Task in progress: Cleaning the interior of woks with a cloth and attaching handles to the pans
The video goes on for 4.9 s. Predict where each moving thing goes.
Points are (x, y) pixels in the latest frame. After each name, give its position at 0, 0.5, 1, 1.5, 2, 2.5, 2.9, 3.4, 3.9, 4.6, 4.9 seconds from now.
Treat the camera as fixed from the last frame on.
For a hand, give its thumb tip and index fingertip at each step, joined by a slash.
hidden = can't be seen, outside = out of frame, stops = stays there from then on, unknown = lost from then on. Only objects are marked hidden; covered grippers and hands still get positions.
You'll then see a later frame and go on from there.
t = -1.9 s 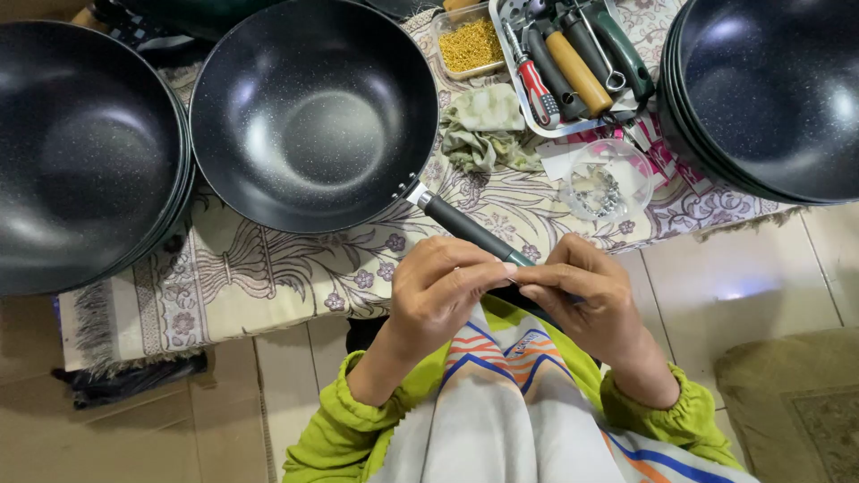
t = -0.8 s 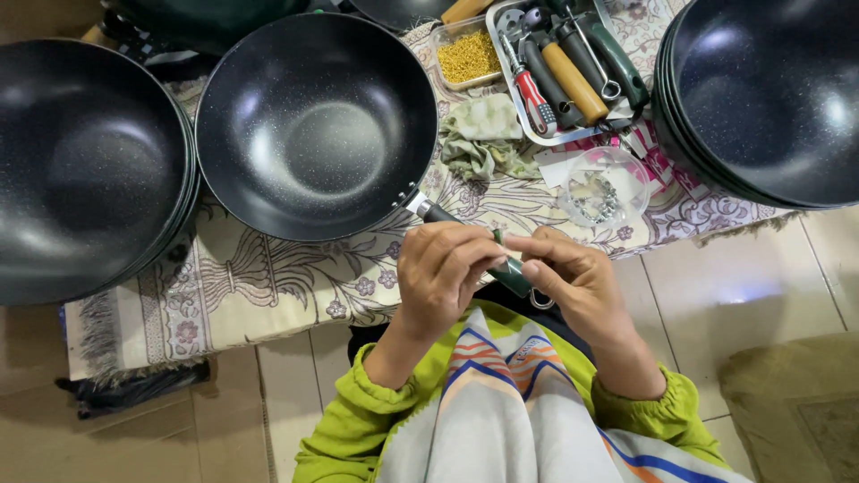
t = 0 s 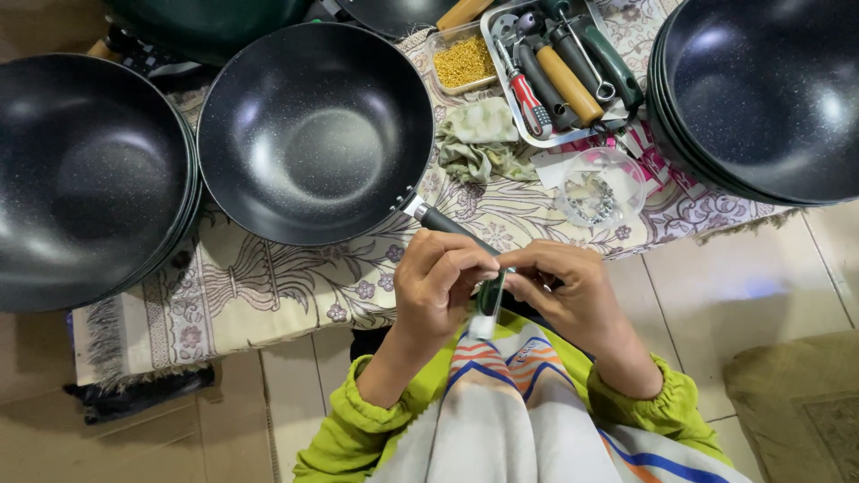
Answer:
small green and white hang tag: (489, 303) (485, 249) (483, 298) hidden hidden hidden hidden hidden hidden (537, 322) (533, 311)
left hand: (496, 263)/(497, 264) (490, 267)/(490, 269) (497, 273)/(496, 269) (493, 282)/(493, 259) (468, 287)/(473, 277) (489, 333)/(480, 327) (514, 329)/(511, 323) (530, 284)/(525, 276) (550, 288)/(547, 287) (551, 297)/(549, 294) (546, 280)/(541, 282)
right hand: (498, 274)/(491, 260) (523, 268)/(513, 249) (497, 281)/(495, 274) (493, 272)/(484, 271) (473, 282)/(468, 281) (497, 344)/(493, 337) (522, 337)/(522, 333) (551, 292)/(538, 296) (557, 291)/(554, 292) (553, 294)/(555, 289) (584, 276)/(588, 268)

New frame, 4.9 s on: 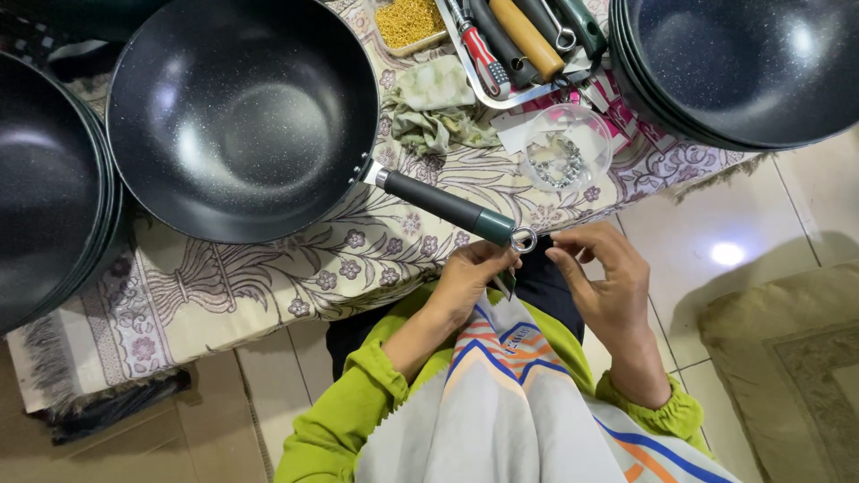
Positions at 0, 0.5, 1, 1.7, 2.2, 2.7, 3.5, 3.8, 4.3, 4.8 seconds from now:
small green and white hang tag: (505, 284) (507, 285) (507, 287) (508, 271) (508, 257) hidden hidden hidden hidden hidden
left hand: (516, 250)/(511, 253) (521, 253)/(517, 254) (517, 256)/(518, 256) (508, 264)/(509, 251) (505, 246)/(504, 237) (510, 243)/(507, 235) (515, 237)/(514, 238) (520, 235)/(516, 239) stops
right hand: (550, 247)/(553, 238) (525, 254)/(527, 236) (519, 253)/(518, 243) (524, 249)/(525, 244) (517, 244)/(524, 238) (513, 241)/(525, 232) (528, 234)/(530, 230) (527, 238)/(532, 232) (527, 240)/(534, 238) (524, 245)/(525, 241)

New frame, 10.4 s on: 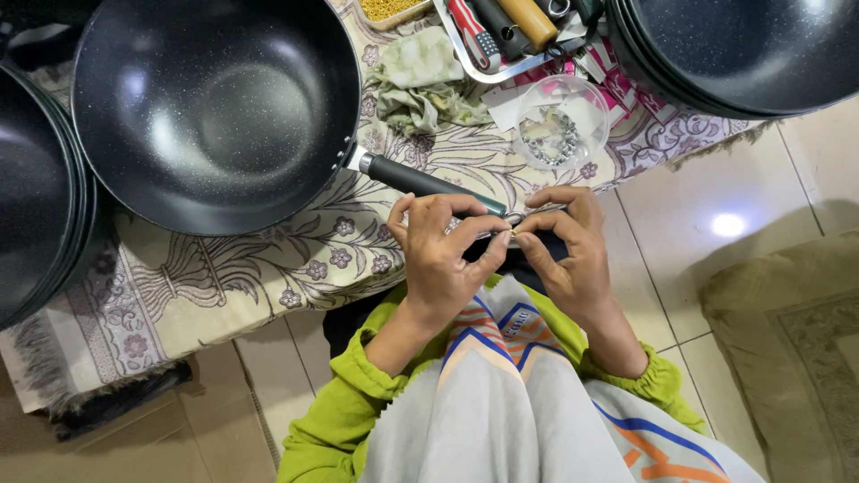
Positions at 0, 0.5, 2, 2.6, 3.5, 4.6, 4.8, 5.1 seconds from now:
black speckled wok with grey and green handle: (223, 110) (223, 110) (223, 110) (223, 110) (223, 110) (214, 110) (230, 125) (262, 156)
small green and white hang tag: hidden hidden hidden hidden (498, 240) (380, 353) (283, 415) hidden
left hand: (511, 229)/(500, 227) (512, 232)/(501, 230) (510, 233)/(505, 226) (509, 233)/(503, 228) (483, 235)/(483, 224) (362, 287)/(335, 280) (265, 339)/(247, 330) (184, 373)/(173, 337)
right hand: (520, 232)/(522, 232) (519, 231)/(524, 228) (520, 231)/(523, 228) (521, 230)/(519, 226) (531, 220)/(522, 201) (434, 248)/(431, 238) (436, 163)/(435, 130) (410, 113)/(404, 63)

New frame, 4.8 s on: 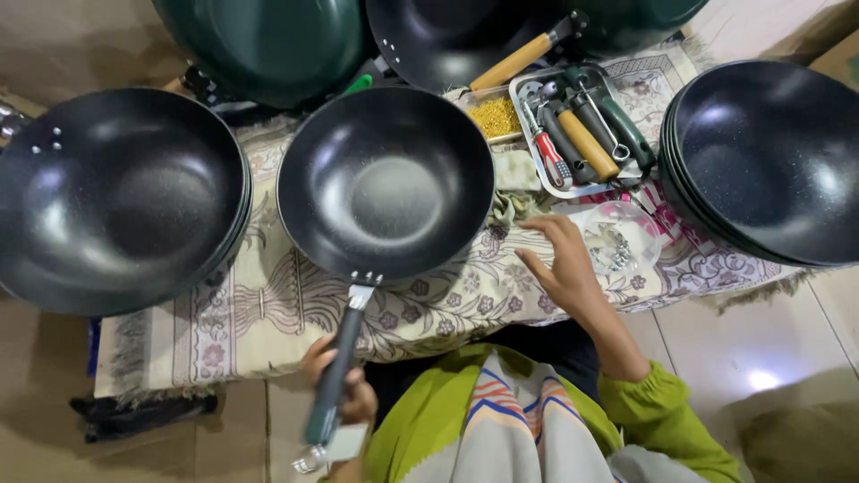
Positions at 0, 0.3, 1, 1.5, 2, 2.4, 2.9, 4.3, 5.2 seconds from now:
black speckled wok with grey and green handle: (385, 190) (385, 218) (393, 238) (456, 248) (456, 249) (466, 249) (463, 243) stops
crumpled pale green cloth: (518, 189) (514, 181) (541, 270) (563, 227) (457, 169) (361, 229) (426, 167) (464, 241) (370, 250)
left hand: (345, 367)/(333, 355) (272, 381)/(260, 351) (340, 313)/(325, 306) (371, 265)/(364, 270) (345, 248)/(342, 215) (350, 259)/(347, 239) (353, 246)/(347, 217) (342, 247)/(340, 228) (329, 258)/(325, 256)
right hand: (518, 249)/(520, 224) (493, 209)/(498, 173) (559, 274)/(554, 252) (565, 223)/(579, 210) (477, 192)/(439, 150) (366, 246)/(333, 205) (430, 172)/(415, 126) (457, 265)/(449, 214) (371, 249)/(359, 213)

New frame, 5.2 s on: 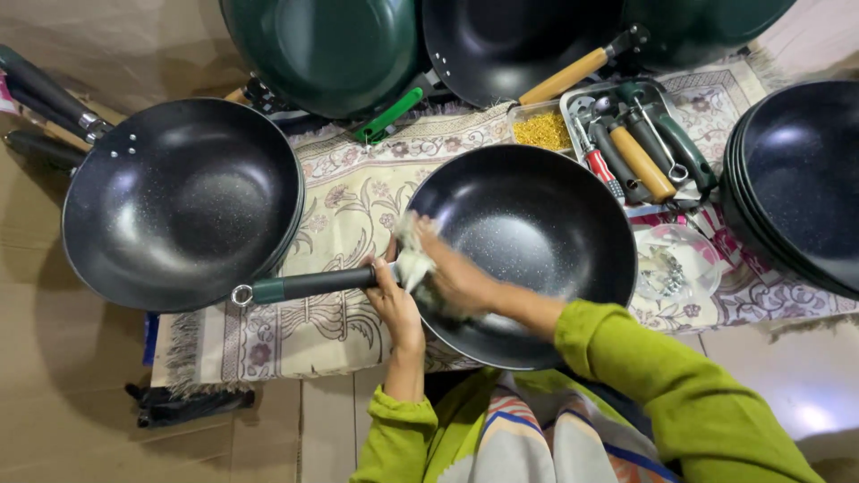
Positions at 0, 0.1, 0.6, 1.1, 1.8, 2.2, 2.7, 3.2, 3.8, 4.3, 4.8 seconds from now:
black speckled wok with grey and green handle: (511, 258) (511, 261) (509, 259) (507, 260) (498, 260) (476, 261) (435, 224) (429, 194) (432, 190) stops
crumpled pale green cloth: (420, 262) (402, 280) (484, 174) (558, 229) (543, 320) (502, 362) (513, 285) (526, 201) (504, 381) (475, 366) (464, 322)
small green and white hang tag: hidden hidden (276, 317) (278, 336) (281, 362) (307, 386) (342, 417) (379, 451) hidden hidden hidden
left hand: (378, 267)/(373, 264) (381, 261)/(373, 258) (378, 265)/(380, 271) (373, 272)/(368, 279) (366, 291)/(364, 296) (363, 341)/(357, 338) (389, 352)/(399, 340) (421, 373)/(440, 344) (472, 314)/(496, 313) (463, 322)/(484, 320) (463, 328)/(472, 318)
right hand: (421, 260)/(410, 224) (408, 300)/(385, 256) (500, 164)/(476, 144) (571, 236)/(558, 203) (546, 316)/(558, 314) (524, 385)/(497, 349) (526, 281)/(509, 277) (528, 217)/(513, 193) (509, 379)/(488, 380) (469, 355)/(465, 349) (461, 309)/(455, 310)

